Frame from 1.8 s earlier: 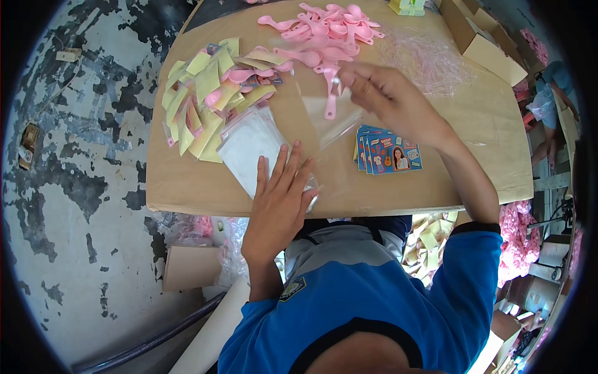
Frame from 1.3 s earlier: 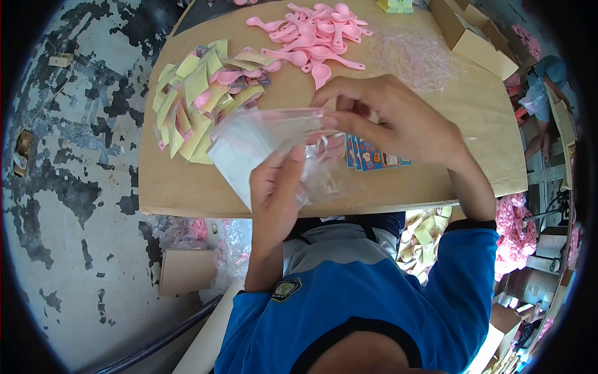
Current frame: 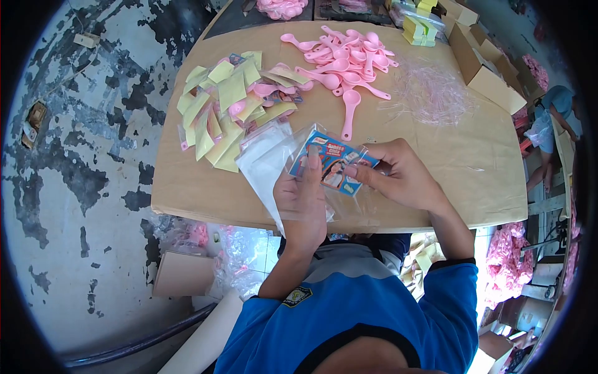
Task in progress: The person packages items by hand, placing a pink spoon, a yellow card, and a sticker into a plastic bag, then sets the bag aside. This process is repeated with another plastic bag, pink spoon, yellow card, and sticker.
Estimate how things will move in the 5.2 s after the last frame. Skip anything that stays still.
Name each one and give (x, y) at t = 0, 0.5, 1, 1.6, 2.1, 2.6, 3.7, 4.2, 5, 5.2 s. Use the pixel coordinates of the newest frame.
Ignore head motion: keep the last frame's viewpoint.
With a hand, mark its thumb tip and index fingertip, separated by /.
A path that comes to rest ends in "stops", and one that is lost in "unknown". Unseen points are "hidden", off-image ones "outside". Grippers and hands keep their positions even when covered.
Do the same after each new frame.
clear plastic bag: (320, 166) (325, 166) (262, 177) (256, 170) (301, 180) (370, 167) (372, 202) (364, 191) (379, 177) (378, 181)
blue picture card with yellow back: (332, 163) (325, 164) (232, 192) (225, 185) (277, 185) hidden (370, 221) (366, 216) (380, 193) (380, 192)
pink plastic spoon: (349, 112) (349, 112) (350, 112) (358, 113) (314, 172) (362, 174) (365, 190) (351, 183) (371, 157) (371, 159)
left hand: (314, 159)/(319, 144) (291, 168)/(291, 132) (265, 182)/(229, 152) (251, 179)/(223, 146) (283, 185)/(276, 141) (377, 183)/(363, 145) (357, 171)/(355, 141) (334, 161)/(346, 160) (348, 157)/(349, 142) (349, 159)/(350, 142)
right hand: (350, 170)/(342, 165) (343, 166)/(341, 170) (353, 123)/(370, 124) (388, 110)/(378, 110) (357, 167)/(352, 165) (384, 134)/(383, 134) (369, 153)/(373, 144) (448, 126)/(450, 126) (382, 164)/(369, 145) (383, 160)/(370, 148)

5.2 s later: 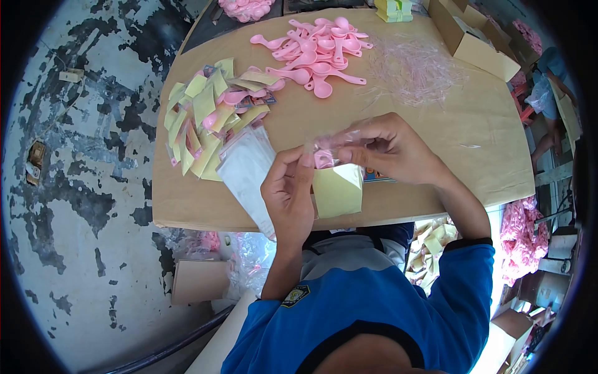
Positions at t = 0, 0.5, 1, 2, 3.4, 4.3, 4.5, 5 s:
clear plastic bag: (336, 180) (338, 191) (338, 201) (338, 177) (203, 105) stops
blue picture card with yellow back: (337, 192) (339, 199) (339, 212) (343, 184) (202, 103) stops
pink plastic spoon: (323, 158) (320, 172) (323, 175) (309, 159) (209, 122) stops
clear plastic bag: hidden hidden hidden (258, 186) (280, 191) (263, 176) (260, 174) (249, 181)
blue picture card with yellow back: (370, 171) (370, 171) (370, 171) (370, 171) (370, 171) (376, 159) (377, 155) (343, 149)
left hand: (307, 159)/(309, 141) (305, 174)/(317, 161) (297, 188)/(316, 188) (280, 205)/(257, 176) (269, 190)/(260, 164) (297, 164)/(298, 145) (299, 166)/(292, 147) (281, 162)/(275, 141)
right hand: (342, 156)/(327, 144) (364, 164)/(342, 161) (368, 171)/(351, 178) (323, 170)/(321, 164) (308, 208)/(276, 173) (388, 160)/(385, 142) (389, 154)/(388, 139) (356, 152)/(352, 150)

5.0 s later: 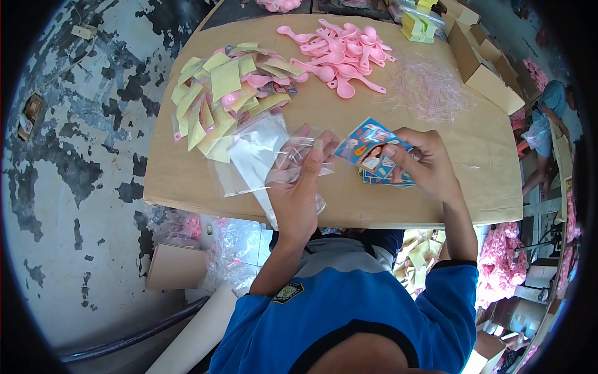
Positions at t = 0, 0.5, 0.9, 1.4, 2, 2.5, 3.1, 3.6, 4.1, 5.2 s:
clear plastic bag: (273, 163) (310, 163) (318, 172) (265, 175) (263, 162) (373, 95) (357, 162) (362, 172) (364, 177) (363, 172)
blue picture card with yellow back: (372, 147) (337, 161) (320, 170) (235, 186) (233, 174) (345, 101) (367, 191) (366, 185) (364, 196) (367, 184)
pink plastic spoon: (361, 79) (361, 79) (361, 79) (359, 76) (358, 124) (373, 115) (353, 160) (362, 161) (363, 170) (360, 143)
left hand: (316, 147)/(305, 128) (339, 161)/(332, 141) (300, 163)/(303, 127) (290, 182)/(247, 139) (279, 172)/(244, 127) (316, 180)/(270, 121) (366, 173)/(364, 145) (344, 147)/(338, 122) (351, 158)/(347, 129) (344, 141)/(350, 130)
right hand: (386, 151)/(378, 149) (364, 167)/(354, 164) (352, 176)/(338, 157) (373, 85)/(376, 81) (383, 117)/(375, 119) (416, 87)/(414, 82) (372, 123)/(356, 97) (361, 131)/(360, 117) (371, 120)/(385, 111) (371, 151)/(365, 141)

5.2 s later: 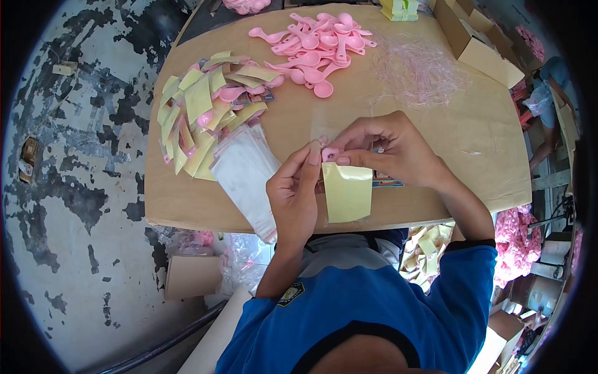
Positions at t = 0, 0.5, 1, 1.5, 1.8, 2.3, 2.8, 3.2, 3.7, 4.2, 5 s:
clear plastic bag: (346, 178) (342, 176) (341, 192) (343, 192) (348, 198) (197, 76) (186, 93) stops
blue picture card with yellow back: (348, 193) (346, 193) (342, 199) (345, 201) (350, 204) (192, 76) (186, 93) stops
pink plastic spoon: (330, 155) (329, 161) (321, 166) (316, 170) hidden hidden hidden hidden hidden hidden hidden
clear plastic bag: hidden hidden hidden hidden hidden (250, 183) (268, 172) (257, 128) (266, 198) (242, 194) (236, 188)
blue picture card with yellow back: (380, 166) (380, 166) (380, 166) (380, 166) (380, 166) (380, 166) (380, 166) (380, 166) (378, 151) (376, 136) (339, 156)
left hand: (313, 154)/(321, 138) (320, 169)/(328, 148) (304, 177)/(320, 171) (321, 193)/(303, 188) (329, 218)/(313, 187) (242, 208)/(224, 189) (262, 209)/(249, 188) (253, 199)/(243, 173) (276, 191)/(303, 175) (280, 183)/(273, 164) (258, 175)/(248, 153)
right hand: (344, 161)/(337, 151) (354, 155)/(341, 145) (377, 158)/(360, 167) (383, 155)/(366, 163) (344, 200)/(342, 180) (258, 131)/(263, 112) (285, 157)/(292, 158) (287, 110)/(285, 113) (343, 188)/(335, 168) (384, 134)/(383, 121) (349, 160)/(340, 154)

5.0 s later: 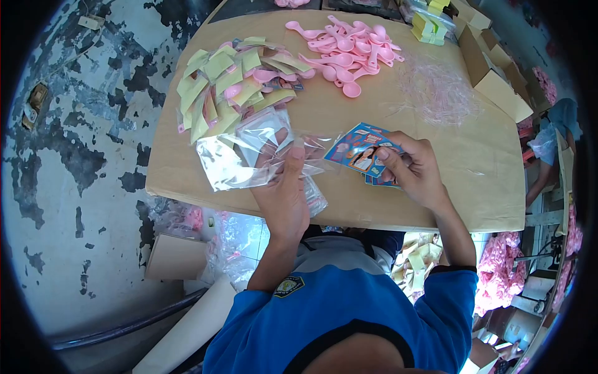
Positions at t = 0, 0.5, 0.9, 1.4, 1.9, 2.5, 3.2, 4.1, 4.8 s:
clear plastic bag: (266, 159) (320, 173) (316, 172) (261, 162) (256, 144) (293, 136) (386, 135) (372, 170) (365, 171)
blue picture card with yellow back: (364, 150) (327, 170) (315, 172) (236, 176) (233, 157) (257, 151) (376, 145) (365, 198) (365, 196)
pink plastic spoon: hidden hidden (349, 84) (349, 87) (354, 88) (338, 113) (392, 127) (381, 162) (369, 160)
left hand: (294, 149)/(281, 129) (340, 165)/(330, 142) (296, 168)/(297, 122) (275, 178)/(234, 138) (271, 154)/(228, 119) (293, 149)/(258, 114) (378, 168)/(359, 121) (350, 148)/(342, 117) (345, 145)/(358, 135)
right hand: (377, 152)/(368, 146) (355, 178)/(346, 170) (331, 175)/(343, 176) (361, 86)/(358, 79) (354, 76)/(352, 86) (353, 154)/(341, 116) (401, 102)/(394, 91) (368, 129)/(365, 113) (452, 100)/(451, 105)

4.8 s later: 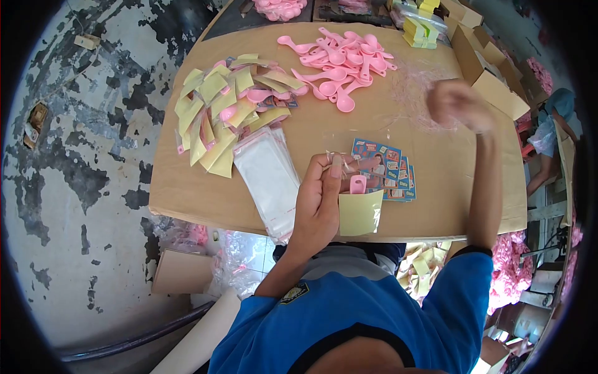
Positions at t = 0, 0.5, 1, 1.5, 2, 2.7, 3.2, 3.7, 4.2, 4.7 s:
clear plastic bag: (357, 192) (364, 179) (365, 177) (369, 192) (365, 202) (365, 202) (332, 195) hidden hidden hidden
blue picture card with yellow back: (360, 213) (365, 198) (366, 194) (371, 200) (366, 213) (366, 213) (331, 206) hidden hidden hidden
pink plastic spoon: (358, 184) (365, 162) (363, 158) (364, 165) (369, 171) (364, 170) hidden hidden hidden hidden
left hand: (337, 167)/(350, 155) (341, 157)/(351, 143) (338, 162)/(347, 144) (333, 177)/(348, 164) (328, 181)/(349, 172) (351, 194)/(344, 189) (326, 199)/(311, 173) (178, 109)/(167, 101) (197, 116)/(189, 113) (196, 114)/(186, 110)
right hand: (444, 111)/(444, 116) (368, 179)/(362, 163) (373, 163)/(364, 153) (392, 171)/(376, 169) (401, 182)/(386, 185) (399, 174)/(387, 179) (340, 189)/(333, 175) (303, 71)/(302, 71) (303, 96)/(290, 79) (298, 75)/(294, 67)

